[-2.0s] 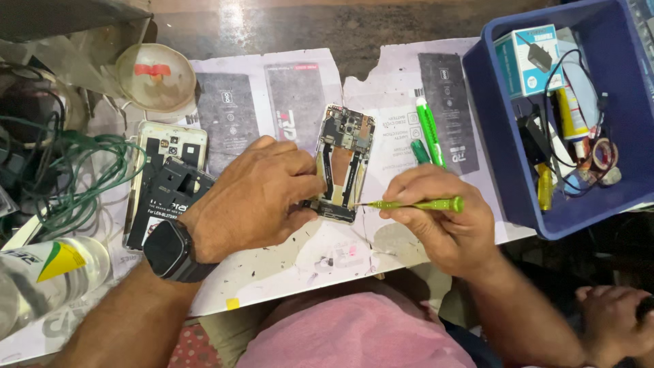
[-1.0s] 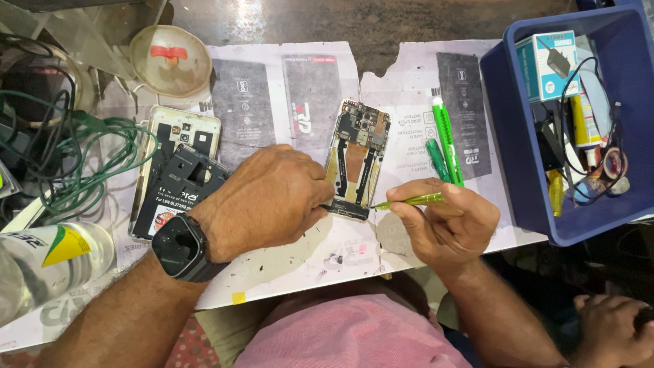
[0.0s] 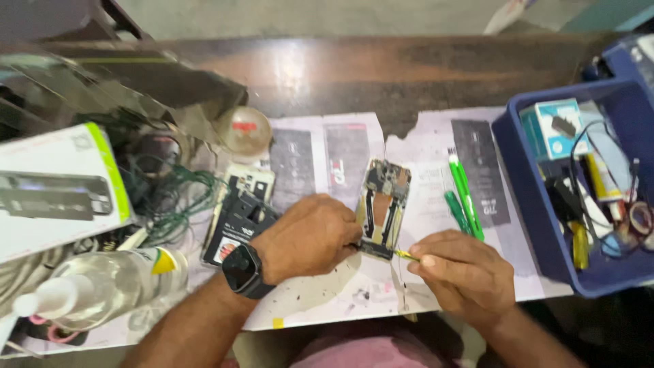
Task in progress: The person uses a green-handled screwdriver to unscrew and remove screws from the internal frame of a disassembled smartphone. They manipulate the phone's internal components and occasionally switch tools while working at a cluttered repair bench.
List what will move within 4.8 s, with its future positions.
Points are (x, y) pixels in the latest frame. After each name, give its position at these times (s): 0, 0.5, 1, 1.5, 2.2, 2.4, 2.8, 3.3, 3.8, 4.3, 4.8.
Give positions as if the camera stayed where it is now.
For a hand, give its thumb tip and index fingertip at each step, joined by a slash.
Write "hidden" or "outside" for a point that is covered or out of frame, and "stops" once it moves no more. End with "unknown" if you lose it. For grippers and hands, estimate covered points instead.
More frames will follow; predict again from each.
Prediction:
right hand: (410, 263)/(423, 256) (419, 285)/(425, 268) (422, 263)/(421, 250) (417, 263)/(418, 256) (419, 259)/(419, 247) (413, 273)/(424, 255) (424, 257)/(426, 249) (421, 263)/(423, 256) (429, 257)/(432, 249) (427, 260)/(425, 256) (422, 265)/(424, 254)

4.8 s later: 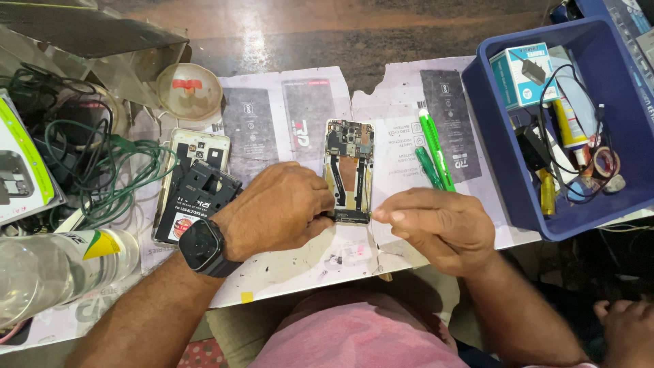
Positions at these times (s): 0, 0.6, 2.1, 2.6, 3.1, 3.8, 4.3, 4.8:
yellow-green precision screwdriver: (371, 215) (388, 211) (392, 214) (380, 194) (372, 197) (368, 204) (367, 207) (333, 226)
left hand: (327, 225)/(316, 214) (328, 223)/(316, 214) (323, 229)/(319, 210) (318, 221)/(317, 208) (314, 220)/(326, 195) (313, 215)/(325, 193) (316, 213)/(328, 195) (320, 218)/(320, 204)
right hand: (393, 226)/(392, 215) (393, 229)/(401, 210) (374, 223)/(371, 210) (375, 204)/(373, 192) (378, 198)/(399, 175) (370, 209)/(390, 183) (365, 209)/(374, 176) (349, 226)/(340, 216)

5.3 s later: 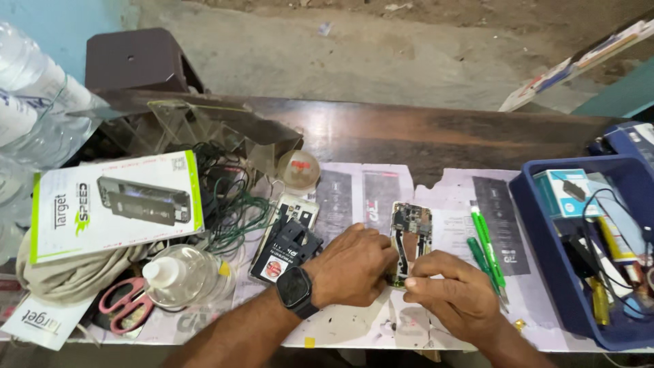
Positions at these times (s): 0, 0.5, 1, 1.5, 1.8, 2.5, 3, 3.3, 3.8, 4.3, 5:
phone back cover stacked with battery and black frame: (286, 241) (286, 242) (289, 237) (315, 238) (323, 221) stops
left hand: (382, 282)/(384, 267) (304, 298)/(264, 247) (311, 263)/(274, 247) (326, 267)/(299, 247) (335, 245)/(306, 223) (383, 288)/(390, 272) stops
right hand: (408, 296)/(407, 279) (412, 281)/(416, 270) (412, 285)/(419, 271) (411, 287)/(418, 274) (414, 287)/(425, 273) (415, 288)/(411, 273) (415, 288)/(410, 275) (412, 295)/(411, 277) (415, 290)/(411, 279) (418, 284)/(416, 273) (426, 292)/(423, 285)

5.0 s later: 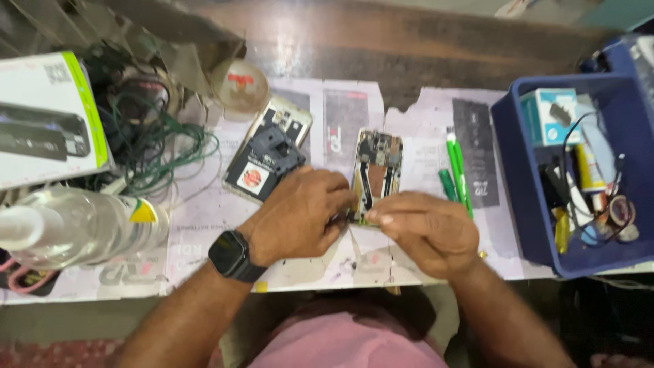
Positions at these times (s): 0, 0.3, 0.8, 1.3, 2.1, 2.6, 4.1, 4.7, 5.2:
yellow-green precision screwdriver: (366, 222) (369, 220) (366, 216) (385, 215) (398, 195) (395, 200) (401, 189) (367, 176) (359, 170)
opened smartphone with exposed circuit board: (376, 178) (375, 178) (376, 175) (377, 176) (382, 173) (394, 177) (396, 177) (391, 178) (390, 175)
left hand: (341, 223)/(354, 204) (341, 229)/(350, 205) (340, 226)/(350, 203) (342, 226)/(353, 202) (350, 213)/(341, 214) (347, 212)/(341, 212) (348, 209)/(359, 194) (351, 217)/(369, 191) (348, 210)/(365, 193)
right hand: (387, 227)/(384, 220) (385, 229)/(383, 218) (374, 231)/(377, 212) (397, 216)/(406, 201) (403, 192)/(417, 176) (393, 205)/(412, 185) (402, 192)/(431, 165) (373, 187)/(370, 158) (369, 185)/(366, 157)

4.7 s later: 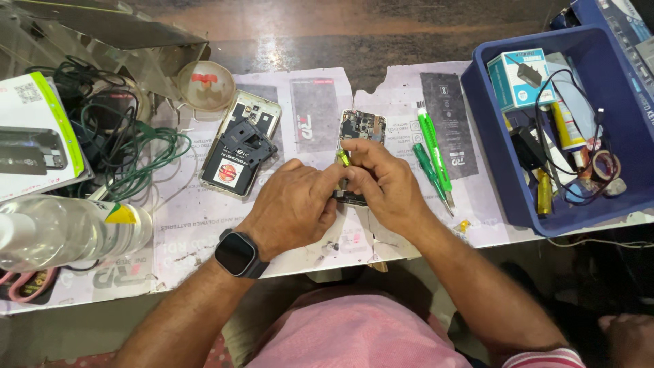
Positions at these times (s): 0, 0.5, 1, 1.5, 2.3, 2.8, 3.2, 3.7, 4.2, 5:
yellow-green precision screwdriver: (343, 160) (334, 156) (339, 159) (338, 160) (341, 159) (383, 157) (379, 169) (375, 164) (366, 169) (349, 178)
opened smartphone with exposed circuit board: (359, 157) (356, 154) (356, 156) (361, 159) (366, 160) (366, 160) (357, 148) (345, 139) stops
left hand: (331, 202)/(343, 174) (326, 194)/(339, 176) (328, 193)/(330, 175) (325, 190)/(327, 173) (257, 122)/(254, 90) (297, 154)/(302, 130) (333, 193)/(337, 180) (328, 190)/(329, 183) stops
right hand: (351, 171)/(344, 143) (346, 169)/(339, 142) (347, 170)/(342, 143) (347, 172)/(340, 144) (348, 172)/(344, 146) (384, 172)/(390, 142) (378, 178)/(394, 147) (376, 173)/(398, 143) (362, 178)/(377, 143) (358, 186)/(358, 169)

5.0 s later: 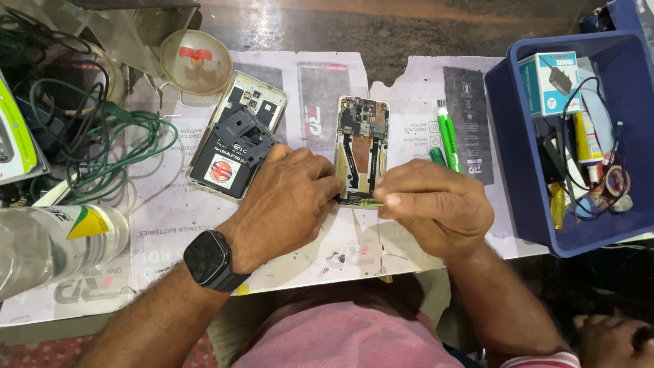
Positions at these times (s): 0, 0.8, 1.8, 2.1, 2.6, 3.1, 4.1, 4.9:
left hand: (332, 202)/(339, 192) (337, 205)/(342, 192) (339, 204)/(343, 194) (343, 203)/(339, 196) (342, 206)/(345, 195) (339, 204)/(343, 192) (340, 204)/(351, 192) (332, 204)/(353, 160)
right hand: (379, 210)/(387, 197) (385, 202)/(387, 192) (384, 201)/(383, 190) (375, 214)/(373, 208) (384, 213)/(385, 206) (377, 216)/(378, 205) (383, 202)/(378, 201) (375, 208)/(373, 191)

